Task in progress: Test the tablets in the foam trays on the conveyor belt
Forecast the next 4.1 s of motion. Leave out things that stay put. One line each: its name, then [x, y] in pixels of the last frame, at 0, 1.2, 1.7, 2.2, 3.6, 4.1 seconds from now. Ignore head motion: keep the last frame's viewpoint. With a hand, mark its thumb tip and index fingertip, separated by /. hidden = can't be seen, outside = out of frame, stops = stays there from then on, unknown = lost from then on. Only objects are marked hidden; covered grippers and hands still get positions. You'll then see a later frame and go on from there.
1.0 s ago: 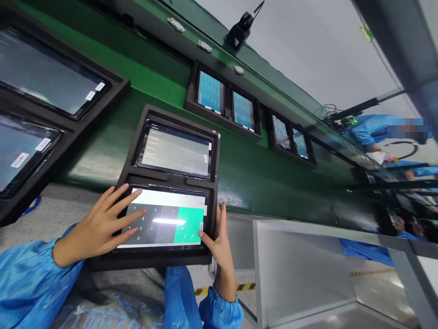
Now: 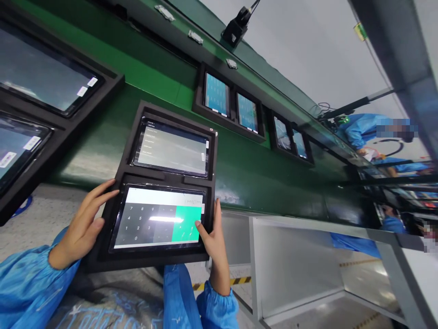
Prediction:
left hand: [101, 216]/[116, 192] [145, 143]/[148, 132] [153, 140]/[155, 131] [142, 192]/[133, 152] [133, 196]/[129, 163] [143, 167]/[145, 154]
right hand: [200, 219]/[220, 200] [220, 220]/[212, 216] [219, 218]/[211, 214] stops

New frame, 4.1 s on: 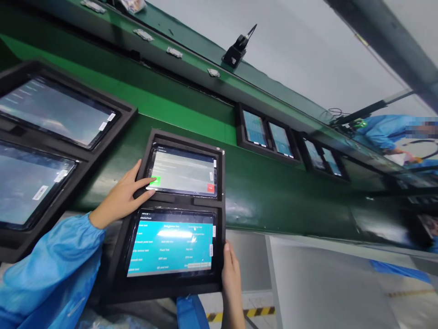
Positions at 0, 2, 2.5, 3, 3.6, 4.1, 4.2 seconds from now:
black foam tray with two tablets: [179, 202] [204, 97] [202, 102] stops
black foam tray with two tablets: [42, 142] [42, 142] [104, 142] [134, 191] [130, 192] stops
right hand: [227, 241]/[218, 235] [181, 104]/[180, 109] [148, 101]/[157, 104] [186, 186]/[193, 175] [187, 187]/[192, 177] [183, 187]/[190, 178] [183, 187]/[190, 178]

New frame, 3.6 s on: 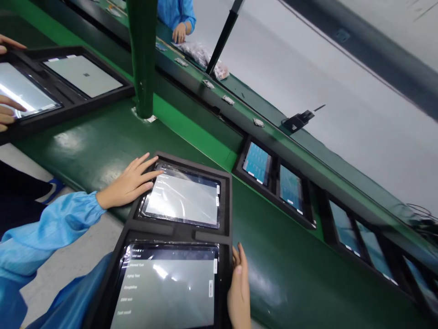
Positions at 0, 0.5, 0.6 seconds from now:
left hand: [151, 183]/[162, 172] [137, 257]/[137, 207] [137, 256]/[136, 206]

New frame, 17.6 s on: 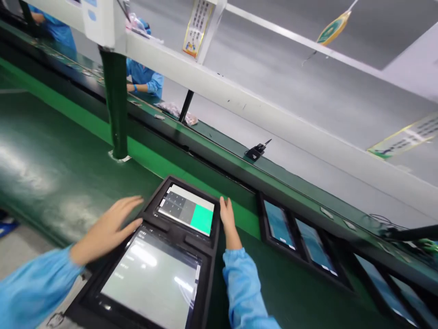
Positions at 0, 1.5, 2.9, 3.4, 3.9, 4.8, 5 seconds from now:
black foam tray with two tablets: [170, 239] [179, 227] [163, 223] stops
left hand: [139, 225]/[139, 206] [164, 184]/[163, 180] [169, 191]/[172, 185] stops

